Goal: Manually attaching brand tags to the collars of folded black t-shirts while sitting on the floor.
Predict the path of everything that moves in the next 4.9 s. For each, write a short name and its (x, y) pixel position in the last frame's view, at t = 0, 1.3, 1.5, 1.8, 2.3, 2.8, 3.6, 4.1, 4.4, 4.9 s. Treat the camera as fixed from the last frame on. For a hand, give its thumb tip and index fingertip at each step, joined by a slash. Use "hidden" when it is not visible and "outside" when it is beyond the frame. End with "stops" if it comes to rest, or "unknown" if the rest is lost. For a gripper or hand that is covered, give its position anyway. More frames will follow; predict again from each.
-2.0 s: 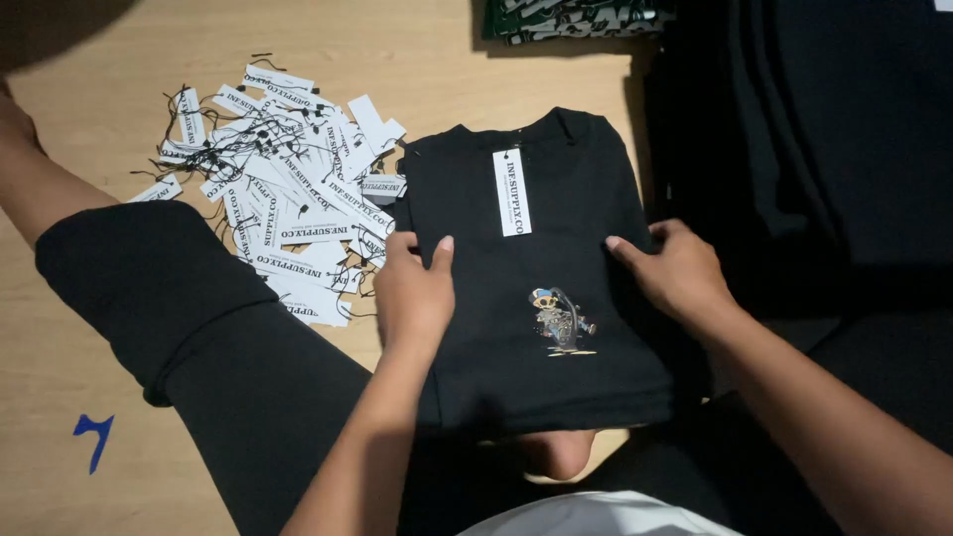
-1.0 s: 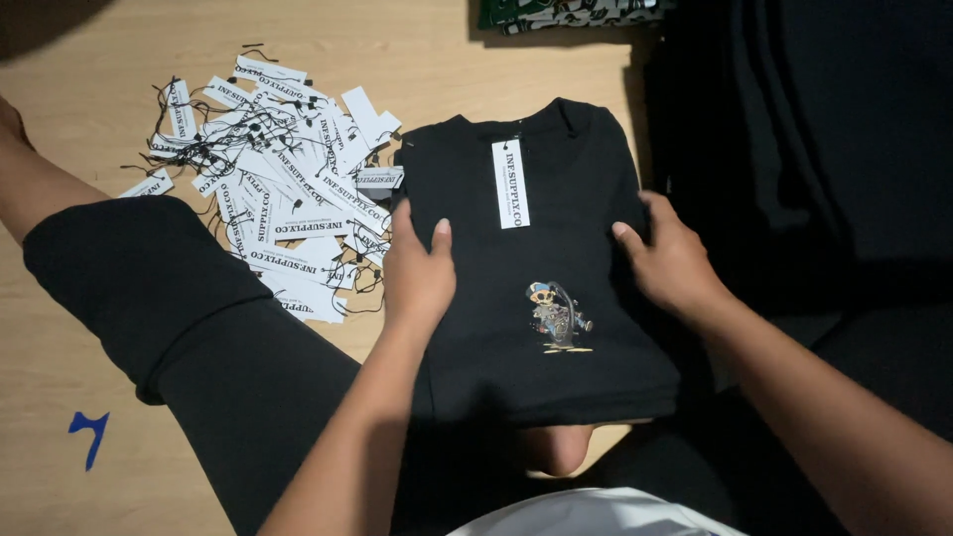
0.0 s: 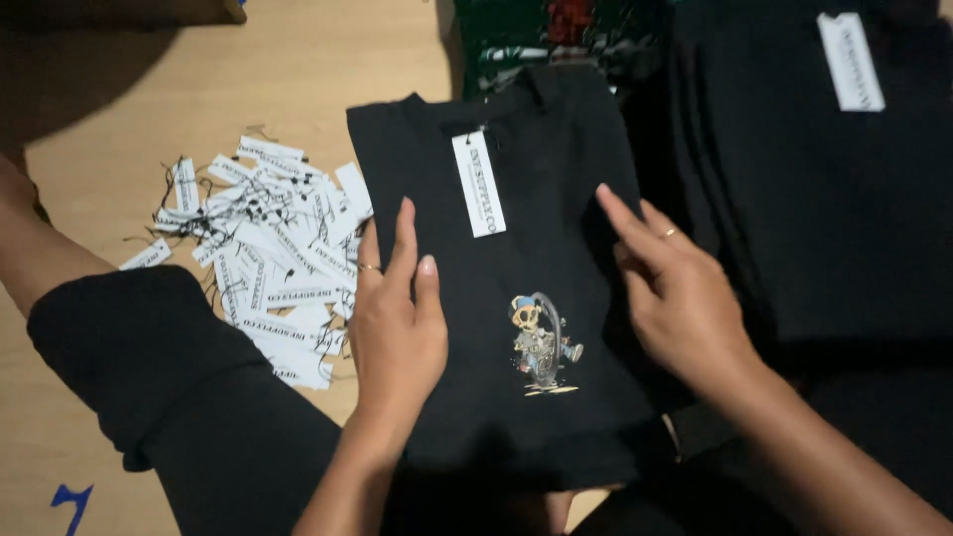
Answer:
folded black t-shirt with cartoon skeleton print: (514, 283) (788, 194) (796, 188) (797, 190) (802, 205) stops
folded black t-shirt with white INF.SUPPLY.CO lettering: hidden (552, 317) (552, 317) (552, 317) (552, 317) (515, 341) (511, 334) (520, 398) (516, 404) (514, 408)
left hand: (425, 268)/(408, 205) (834, 155)/(804, 84) (865, 146)/(839, 81) (871, 149)/(840, 86) (721, 225)/(711, 168) (447, 332)/(398, 294) (428, 299)/(395, 301) (442, 365)/(373, 308) (515, 335)/(503, 287) (490, 332)/(495, 299)
right hand: (626, 264)/(596, 189) (917, 114)/(931, 49) (889, 125)/(874, 72) (895, 132)/(881, 78) (835, 188)/(823, 145) (577, 336)/(614, 284) (579, 305)/(606, 278) (627, 397)/(661, 341) (518, 331)/(510, 290) (515, 345)/(505, 307)

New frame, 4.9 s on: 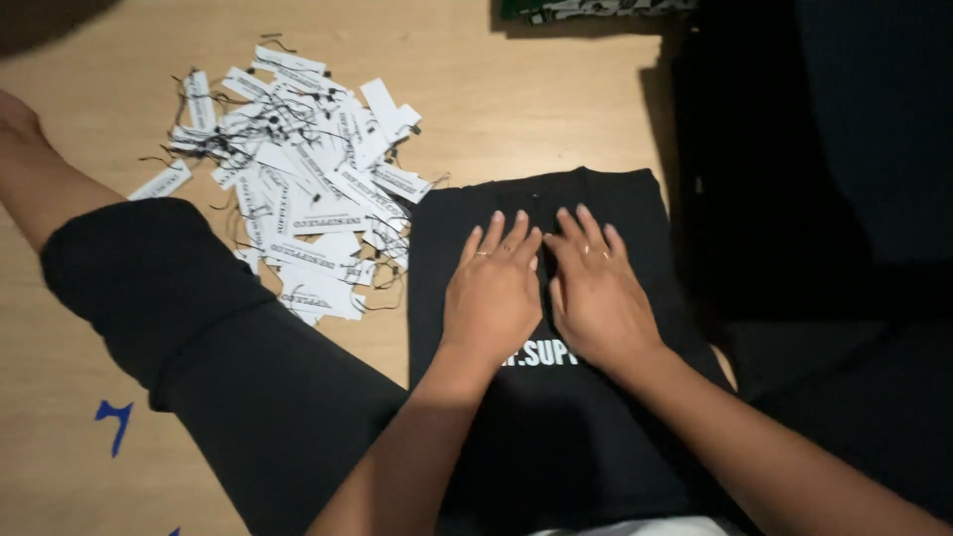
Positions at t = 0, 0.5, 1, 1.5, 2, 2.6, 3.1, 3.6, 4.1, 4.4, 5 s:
white brand tag with black string: hidden hidden hidden hidden hidden hidden (390, 315) (453, 222) (452, 221) (454, 218) (406, 192)
left hand: (531, 264)/(537, 231) (383, 251)/(378, 246) (398, 256)/(394, 265) (347, 256)/(349, 260) (338, 236)/(347, 255) (332, 238)/(347, 253) (541, 250)/(494, 283) (578, 239)/(570, 234) (559, 222)/(561, 238) (563, 233)/(566, 232) (521, 252)/(519, 206)
right hand: (556, 280)/(547, 240) (546, 267)/(541, 223) (552, 273)/(544, 229) (553, 272)/(545, 228) (552, 272)/(545, 228) (554, 273)/(546, 229) (554, 275)/(545, 231) (561, 266)/(567, 209) (558, 244)/(564, 230) (565, 242)/(569, 223) (545, 240)/(542, 226)

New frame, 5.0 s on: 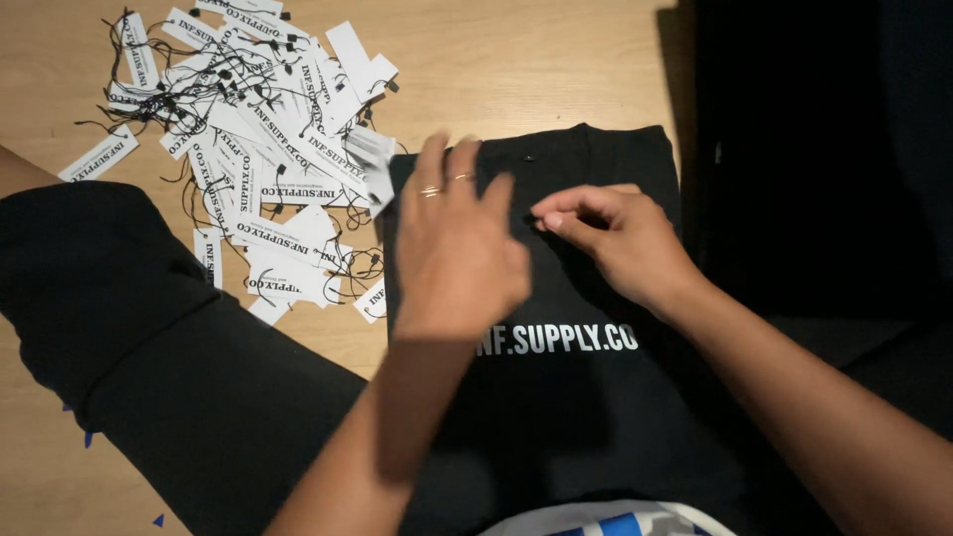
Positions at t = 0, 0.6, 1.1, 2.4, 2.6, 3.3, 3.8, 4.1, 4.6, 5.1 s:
white brand tag with black string: (375, 168) (385, 197) (384, 201) (381, 201) (382, 202) (380, 203) (379, 202) (378, 204) (380, 206) (382, 196)
left hand: (507, 239)/(504, 185) (535, 192)/(531, 192) (549, 167)/(532, 174) (496, 155)/(492, 156) (489, 159)/(487, 157) (490, 165)/(491, 156) (494, 164)/(495, 160) (494, 170)/(492, 161) (499, 174)/(500, 167) (508, 190)/(521, 177)
right hand: (535, 220)/(532, 204) (553, 191)/(559, 173) (561, 172)/(551, 147) (515, 176)/(519, 166) (545, 176)/(530, 157) (530, 218)/(508, 175) (529, 176)/(523, 148) (524, 169)/(524, 163) (526, 151)/(528, 154) (549, 200)/(545, 195)

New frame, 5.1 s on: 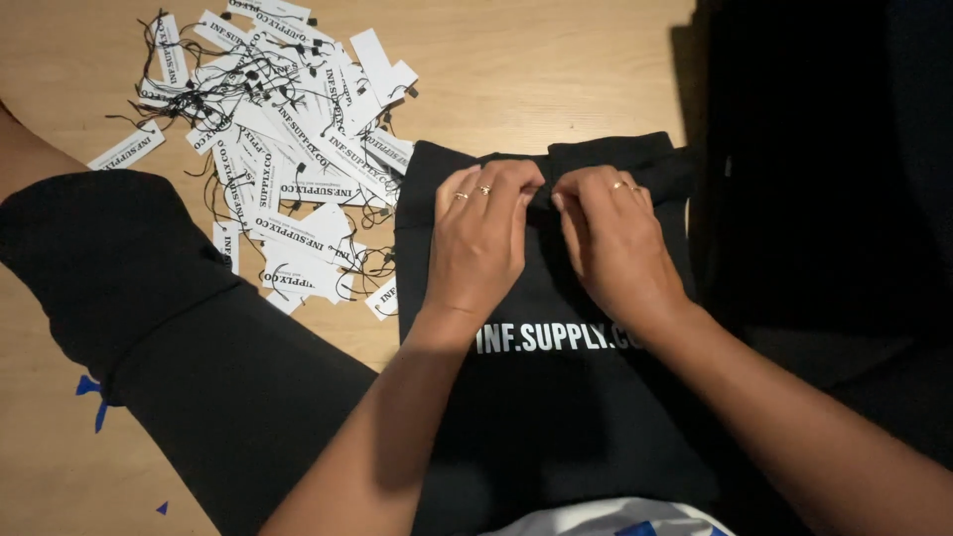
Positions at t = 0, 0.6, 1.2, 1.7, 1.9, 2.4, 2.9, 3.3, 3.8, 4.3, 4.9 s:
left hand: (525, 191)/(538, 180) (534, 210)/(542, 206) (523, 204)/(533, 209) (521, 206)/(533, 214) (528, 203)/(537, 217) (533, 210)/(541, 220) (534, 208)/(545, 215) (528, 208)/(539, 216) (528, 207)/(537, 215) (530, 206)/(542, 217) (535, 203)/(541, 210)
right hand: (564, 203)/(560, 198) (562, 216)/(558, 208) (554, 228)/(546, 202) (559, 222)/(555, 211) (561, 225)/(561, 215) (563, 211)/(561, 205) (560, 213)/(558, 208) (558, 208)/(558, 204) stops

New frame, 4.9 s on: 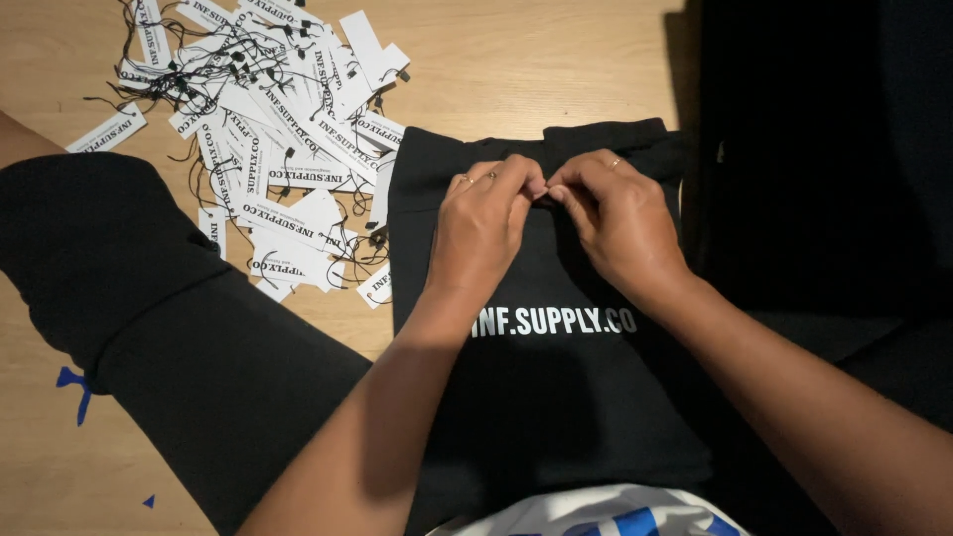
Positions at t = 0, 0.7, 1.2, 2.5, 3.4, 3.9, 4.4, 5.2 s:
right hand: (554, 188)/(555, 187) (558, 205)/(557, 199) (566, 202)/(555, 193) (556, 198)/(556, 193) (545, 203)/(551, 195) (548, 199)/(554, 194) (539, 202)/(552, 197) (541, 197)/(550, 195)

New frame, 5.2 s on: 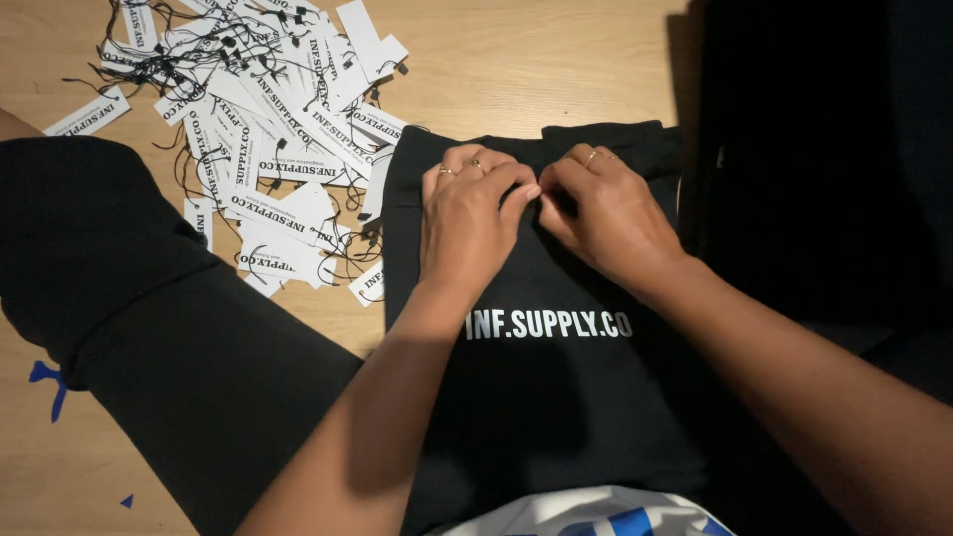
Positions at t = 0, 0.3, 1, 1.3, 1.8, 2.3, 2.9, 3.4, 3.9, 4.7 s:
left hand: (534, 189)/(532, 183) (533, 193)/(528, 192) (532, 208)/(536, 204) (528, 202)/(531, 197) (531, 201)/(528, 202) (531, 190)/(525, 196) (536, 204)/(540, 193) (537, 191)/(535, 191) (544, 189)/(540, 187) (530, 197)/(538, 196)
right hand: (539, 196)/(548, 194) (548, 199)/(549, 196) (550, 205)/(552, 202) (546, 206)/(549, 200) (545, 205)/(547, 198) (544, 203)/(547, 199) (549, 198)/(555, 189) (559, 201)/(555, 190) (551, 194)/(552, 188) (560, 196)/(555, 184)

